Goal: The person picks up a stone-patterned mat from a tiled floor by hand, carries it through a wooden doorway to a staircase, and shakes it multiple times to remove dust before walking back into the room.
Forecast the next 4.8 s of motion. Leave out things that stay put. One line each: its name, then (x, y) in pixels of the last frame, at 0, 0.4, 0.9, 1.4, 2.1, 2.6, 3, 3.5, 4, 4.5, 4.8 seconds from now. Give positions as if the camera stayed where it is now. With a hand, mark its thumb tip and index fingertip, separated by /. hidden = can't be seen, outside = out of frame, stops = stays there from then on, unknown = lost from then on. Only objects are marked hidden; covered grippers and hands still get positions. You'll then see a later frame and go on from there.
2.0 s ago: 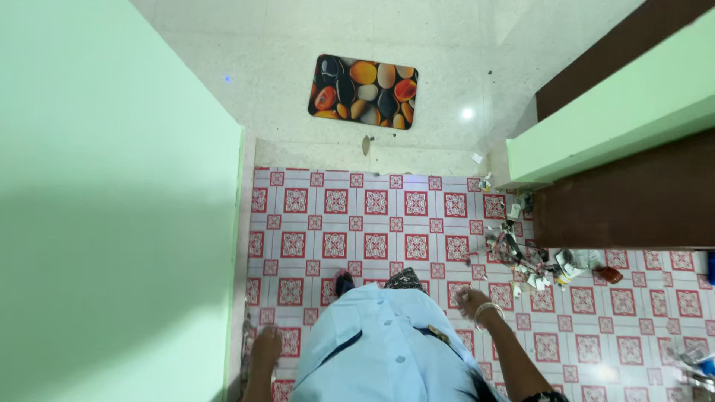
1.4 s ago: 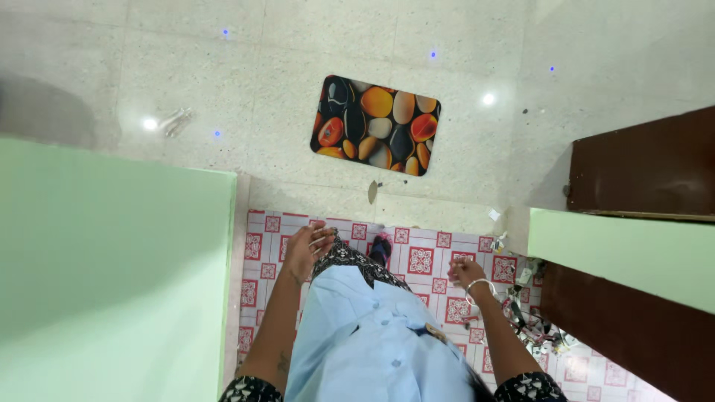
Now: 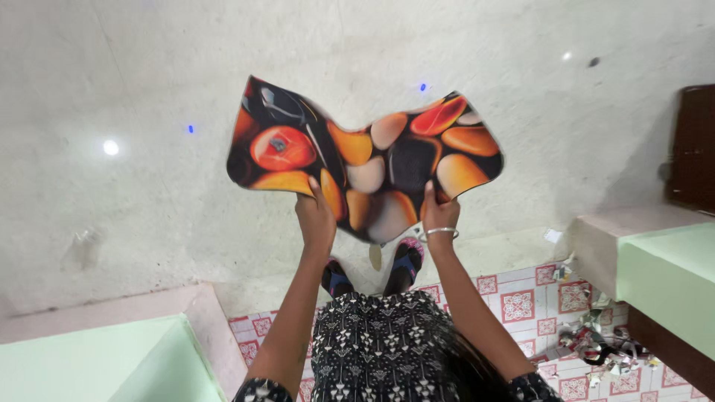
stone-patterned mat: (369, 170) (489, 327) outside outside outside outside outside outside outside outside outside
left hand: (315, 183)/(317, 188) outside/(453, 373) outside outside outside outside outside outside outside outside outside
right hand: (429, 185)/(433, 188) outside/(484, 374) outside outside outside outside outside outside outside outside outside

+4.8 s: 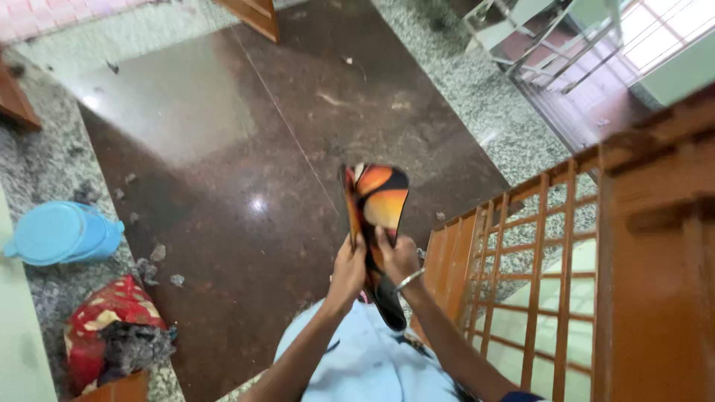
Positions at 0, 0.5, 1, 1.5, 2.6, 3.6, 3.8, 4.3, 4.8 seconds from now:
stone-patterned mat: (377, 223) (441, 53) (523, 14) (592, 8) (704, 40) outside (665, 55) outside (689, 41)
left hand: (358, 237)/(368, 233) (440, 46)/(431, 43) outside outside (712, 43)/(697, 21) outside/(676, 3) (623, 48)/(618, 51) outside (689, 15)/(684, 16)
right hand: (380, 230)/(379, 235) (440, 70)/(426, 75) (571, 23)/(560, 28) (616, 59)/(623, 56) outside/(712, 37) outside (703, 63)/(696, 65) outside outside

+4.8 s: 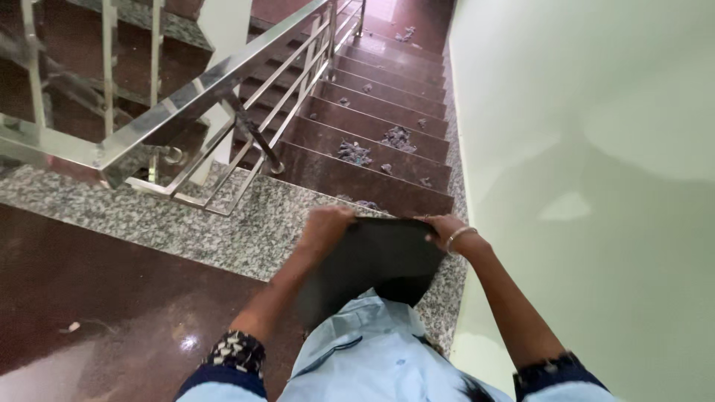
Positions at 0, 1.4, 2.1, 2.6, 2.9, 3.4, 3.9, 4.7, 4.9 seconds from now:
stone-patterned mat: (374, 259) (393, 233) (388, 271) (355, 261) (366, 268) (353, 277) (372, 164) (398, 194) (367, 259)
left hand: (351, 221)/(347, 223) (297, 195)/(293, 188) (341, 260)/(352, 257) (342, 291)/(340, 282) (360, 264)/(363, 257) (290, 288)/(286, 285) (302, 222)/(317, 199) (325, 248)/(324, 241) (325, 245)/(325, 248)
right hand: (420, 238)/(412, 217) (513, 226)/(501, 225) (443, 278)/(456, 239) (382, 274)/(369, 259) (370, 271)/(366, 255) (412, 282)/(405, 277) (452, 228)/(447, 224) (456, 252)/(450, 248) (447, 253)/(447, 252)

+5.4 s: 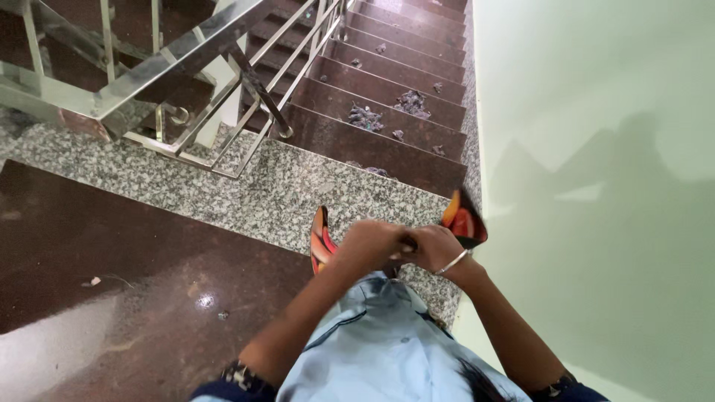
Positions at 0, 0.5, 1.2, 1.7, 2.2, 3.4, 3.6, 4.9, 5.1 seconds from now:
stone-patterned mat: (407, 243) (408, 233) (363, 202) (389, 221) (371, 231) (381, 151) (368, 225) (350, 236) (388, 239)
left hand: (401, 252)/(396, 240) (301, 210)/(300, 211) (309, 201)/(308, 200) (372, 233)/(379, 232) (354, 241)/(355, 232) (318, 213)/(324, 206) (314, 220)/(311, 226) (396, 252)/(400, 251) (370, 237)/(375, 234)
right hand: (395, 258)/(403, 240) (512, 253)/(506, 235) (478, 207)/(469, 205) (432, 256)/(436, 218) (388, 236)/(377, 218) (460, 215)/(453, 208) (448, 214)/(444, 210) (417, 255)/(423, 234) (423, 242)/(431, 231)

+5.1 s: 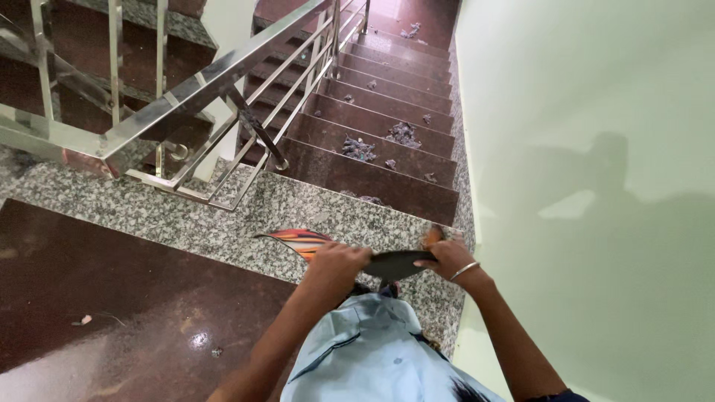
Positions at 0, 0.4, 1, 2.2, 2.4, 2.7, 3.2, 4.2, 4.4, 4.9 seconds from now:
stone-patterned mat: (378, 262) (364, 258) (387, 203) (382, 277) (324, 246) (357, 242) (381, 244) (430, 236) (330, 244) (335, 261)
left hand: (359, 261)/(364, 257) (348, 263)/(337, 249) (339, 225)/(342, 220) (376, 254)/(377, 250) (383, 258)/(376, 250) (320, 246)/(316, 220) (292, 234)/(294, 231) (369, 252)/(372, 251) (400, 274)/(405, 260) (291, 266)/(293, 254)
right hand: (412, 264)/(420, 254) (419, 256)/(424, 253) (425, 230)/(419, 227) (402, 286)/(383, 247) (381, 274)/(377, 258) (417, 271)/(402, 248) (488, 258)/(488, 251) (442, 258)/(457, 214) (396, 272)/(395, 253) (387, 287)/(378, 278)

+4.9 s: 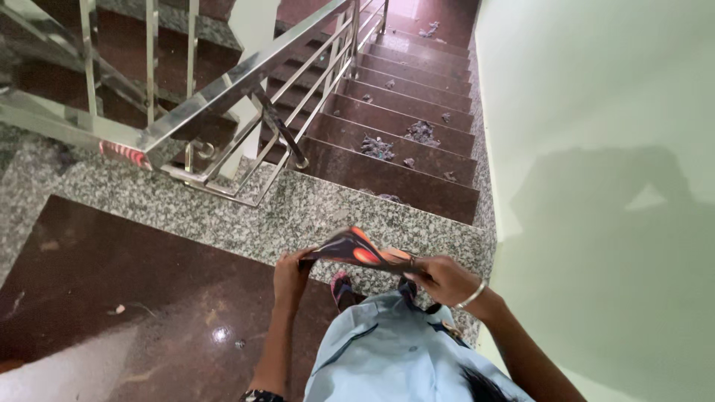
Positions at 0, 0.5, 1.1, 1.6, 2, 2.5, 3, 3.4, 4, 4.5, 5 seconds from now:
stone-patterned mat: (357, 252) (423, 247) (411, 220) (492, 166) (407, 232) (458, 174) (408, 262) (387, 256) (423, 250) (444, 152) (415, 263)
left hand: (314, 257)/(316, 246) (351, 208)/(348, 202) (352, 221)/(349, 221) (377, 149)/(382, 155) (369, 210)/(366, 208) (362, 179)/(359, 178) (399, 247)/(404, 243) (376, 268)/(377, 249) (330, 227)/(327, 223) (318, 171)/(322, 151) (349, 255)/(346, 251)
right hand: (410, 277)/(401, 268) (490, 231)/(489, 225) (479, 231)/(475, 227) (577, 194)/(563, 179) (487, 240)/(488, 239) (534, 209)/(528, 205) (457, 259)/(457, 222) (408, 265)/(415, 262) (542, 286)/(539, 266) (551, 209)/(536, 198) (493, 271)/(491, 243)

